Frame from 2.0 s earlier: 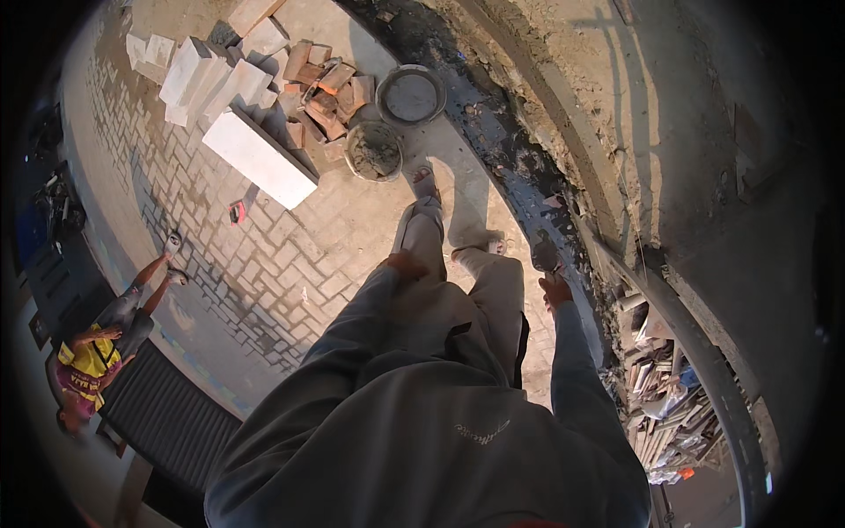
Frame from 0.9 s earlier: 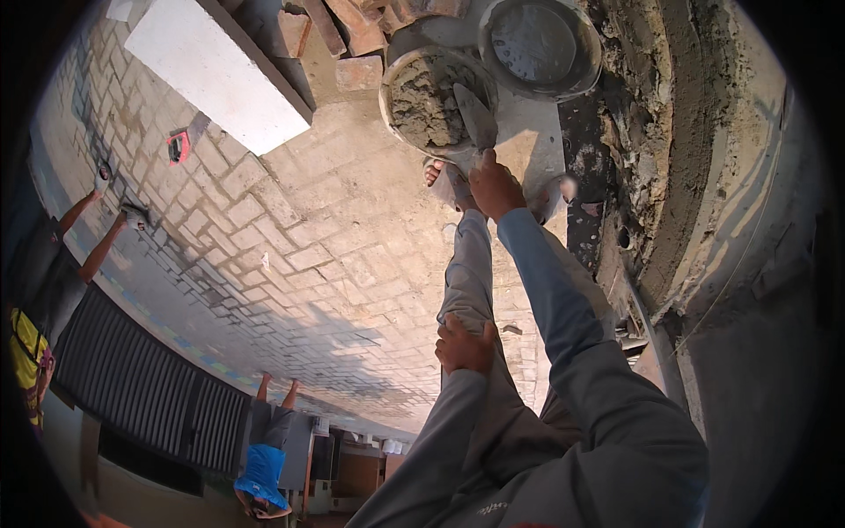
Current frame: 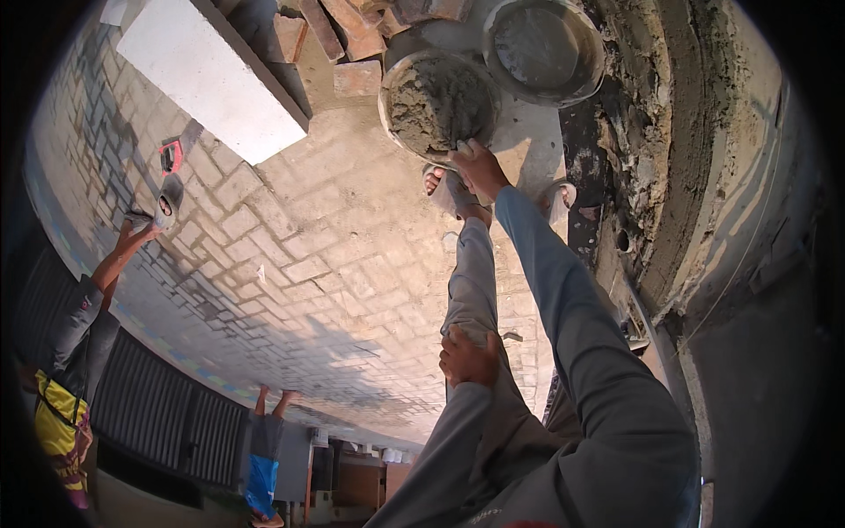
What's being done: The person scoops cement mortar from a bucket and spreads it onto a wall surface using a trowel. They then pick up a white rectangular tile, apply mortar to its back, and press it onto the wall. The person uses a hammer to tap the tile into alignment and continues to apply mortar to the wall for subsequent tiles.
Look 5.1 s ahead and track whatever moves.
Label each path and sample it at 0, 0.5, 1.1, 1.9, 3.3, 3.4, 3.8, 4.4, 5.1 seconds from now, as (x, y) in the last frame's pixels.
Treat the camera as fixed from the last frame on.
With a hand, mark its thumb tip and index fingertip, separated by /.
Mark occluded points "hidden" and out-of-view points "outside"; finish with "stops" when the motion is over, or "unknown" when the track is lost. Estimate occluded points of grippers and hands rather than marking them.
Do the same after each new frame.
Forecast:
steel trowel with wooden handle: (452, 129) (449, 137) (529, 144) (721, 176) (444, 117) (445, 126) (453, 137) (605, 151) (716, 203)
left hand: (492, 334)/(450, 326) (495, 337)/(453, 326) (483, 330)/(444, 313) (484, 326)/(450, 304) (495, 333)/(458, 321) (495, 332)/(458, 321) (493, 335)/(459, 320) (484, 327)/(448, 308) (488, 322)/(455, 301)
right hand: (453, 154)/(465, 143) (468, 171)/(475, 159) (560, 190)/(547, 188) (711, 180)/(722, 177) (444, 142)/(451, 139) (449, 148)/(452, 141) (474, 169)/(471, 157) (610, 193)/(596, 184) (712, 204)/(716, 204)

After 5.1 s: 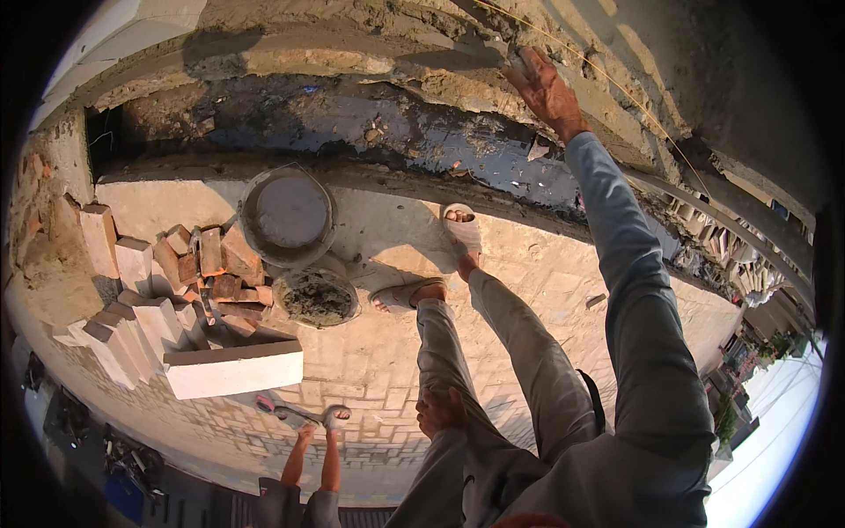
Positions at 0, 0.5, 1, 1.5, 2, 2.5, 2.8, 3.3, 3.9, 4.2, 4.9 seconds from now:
steel trowel with wooden handle: (515, 55) (491, 41) (491, 75) (295, 280) (312, 300) (325, 276) (322, 283) (325, 303) (470, 158) (557, 82) (599, 89)
left hand: (454, 389)/(424, 391) (459, 389)/(430, 392) (476, 387)/(446, 390) (476, 386)/(454, 389) (479, 385)/(461, 389) (480, 383)/(462, 387) (481, 386)/(461, 390) (471, 388)/(447, 391) (461, 390)/(429, 390) (454, 391)/(423, 387) (460, 383)/(431, 386)
right hand: (508, 70)/(523, 50) (528, 52)/(544, 70) (544, 111)/(544, 120) (310, 283)/(310, 267) (330, 310)/(344, 307) (349, 297)/(349, 284) (336, 302)/(338, 280) (346, 311)/(347, 292) (496, 198)/(493, 184) (541, 105)/(550, 87) (587, 121)/(596, 119)

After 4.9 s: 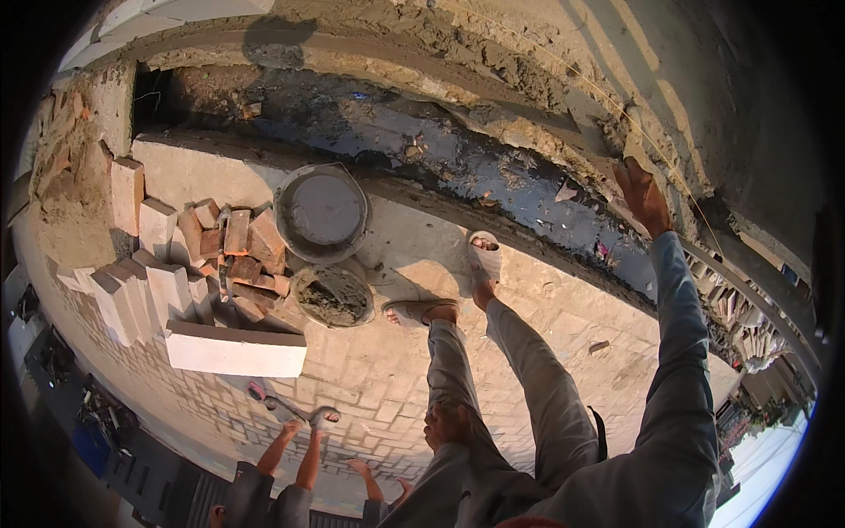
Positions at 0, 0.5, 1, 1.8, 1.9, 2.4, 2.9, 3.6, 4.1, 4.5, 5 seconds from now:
steel trowel with wooden handle: (632, 143) (542, 93) (352, 97) (332, 308) (329, 321) (498, 304) (588, 292) (478, 291) (314, 281) (307, 215) (250, 176)
small bucket of thick mortar: (331, 294) (331, 294) (331, 294) (332, 293) (339, 308) (486, 304) (555, 306) (553, 298) stops
left hand: (458, 403)/(429, 401) (472, 407)/(445, 406) (478, 405)/(454, 406) (451, 425)/(427, 418) (458, 422)/(436, 417) (436, 419)/(412, 406) (435, 414)/(411, 402) (412, 442)/(384, 425) (331, 404)/(330, 397) (255, 332)/(259, 330) (240, 252)/(234, 258)
right hand: (617, 170)/(626, 170) (577, 95)/(576, 90) (384, 124)/(392, 89) (315, 343)/(320, 324) (327, 354)/(329, 333) (478, 361)/(483, 345) (570, 310)/(570, 305) (469, 318)/(483, 312) (336, 329)/(350, 323) (334, 266)/(341, 258) (291, 233)/(300, 212)

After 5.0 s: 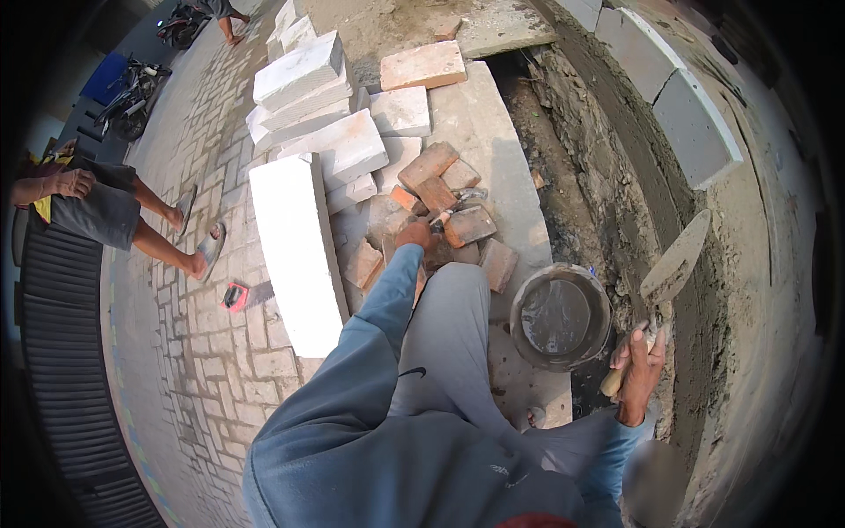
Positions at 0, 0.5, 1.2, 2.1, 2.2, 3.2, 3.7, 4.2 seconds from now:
steel trowel with wooden handle: (671, 268) (639, 309) (609, 265) (645, 355) (643, 358) (564, 334) (575, 334) (575, 325)
long white rectangular block: (297, 251) (297, 251) (308, 249) (349, 220) (360, 218) (440, 187) (435, 205) (435, 205)
hammer with orange and black handle: (440, 220) (380, 252) (367, 341) stops
left hand: (441, 237)/(423, 230) (383, 280)/(369, 274) (283, 263)/(280, 280) (329, 262)/(293, 238) (336, 257)/(300, 230) (395, 232)/(379, 184) (402, 250)/(393, 200) (367, 289)/(337, 245)
right hand: (638, 328)/(641, 322) (609, 355)/(627, 349) (583, 321)/(585, 321) (614, 393)/(609, 395) (614, 394)/(607, 395) (570, 346)/(578, 343) (577, 366)/(581, 374) (566, 362)/(573, 362)

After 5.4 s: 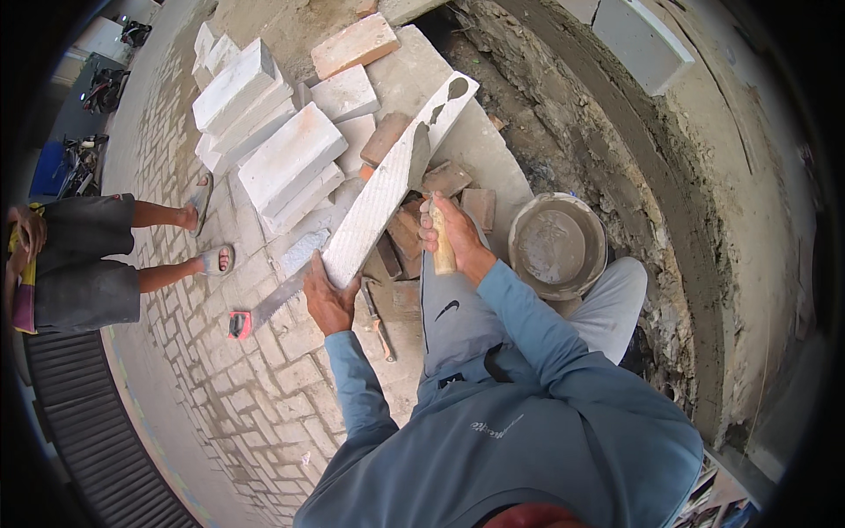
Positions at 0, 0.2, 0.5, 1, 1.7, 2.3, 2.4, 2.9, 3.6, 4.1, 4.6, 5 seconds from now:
steel trowel with wooden handle: (421, 165) (395, 190) (350, 238) (369, 271) (391, 233) (582, 246) (560, 257) (568, 237) (407, 144) (434, 115) (405, 210) (352, 273)
long white rectangular block: (399, 176) (391, 184) (381, 183) (376, 187) (375, 186) (391, 178) (390, 177) (387, 181) stops
left hand: (357, 278)/(314, 254) (356, 279)/(309, 268) (344, 276)/(299, 262) (343, 277)/(298, 262) (338, 274)/(296, 262) (346, 274)/(301, 263) stops
right hand: (436, 194)/(425, 210) (416, 217)/(412, 233) (394, 268)/(401, 254) (411, 276)/(421, 267) (440, 226)/(428, 212) (591, 268)/(601, 258) (577, 272)/(586, 267) (592, 257)/(602, 270) (453, 137)/(446, 122) (476, 127)/(476, 109) (436, 210)/(445, 227) (388, 282)/(402, 286)

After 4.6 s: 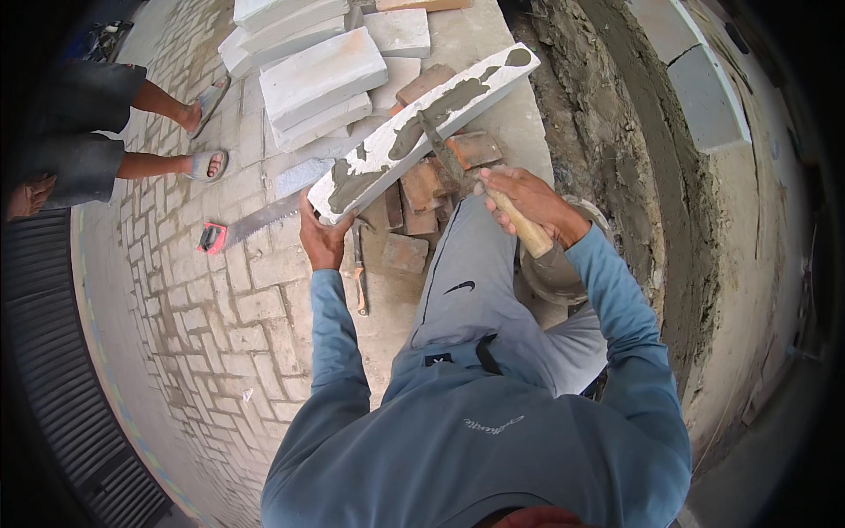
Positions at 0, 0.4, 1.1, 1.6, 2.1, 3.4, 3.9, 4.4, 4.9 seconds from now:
steel trowel with wooden handle: (448, 161) (370, 209) (484, 105) (542, 76) (517, 95) (599, 229) (581, 251) (636, 214) (708, 165)
left hand: (355, 213)/(314, 186) (353, 211)/(310, 185) (352, 214)/(309, 187) (351, 214)/(310, 188) (349, 212)/(308, 187) (352, 213)/(310, 186) (342, 218)/(299, 191) (335, 212)/(297, 185) (345, 213)/(309, 182)
right hand: (482, 172)/(482, 193) (408, 230)/(418, 239) (532, 134)/(528, 118) (564, 95)/(572, 99) (539, 109)/(541, 126) (617, 256)/(623, 252) (590, 290)/(595, 284) (635, 256)/(615, 254) (681, 147)/(678, 153)

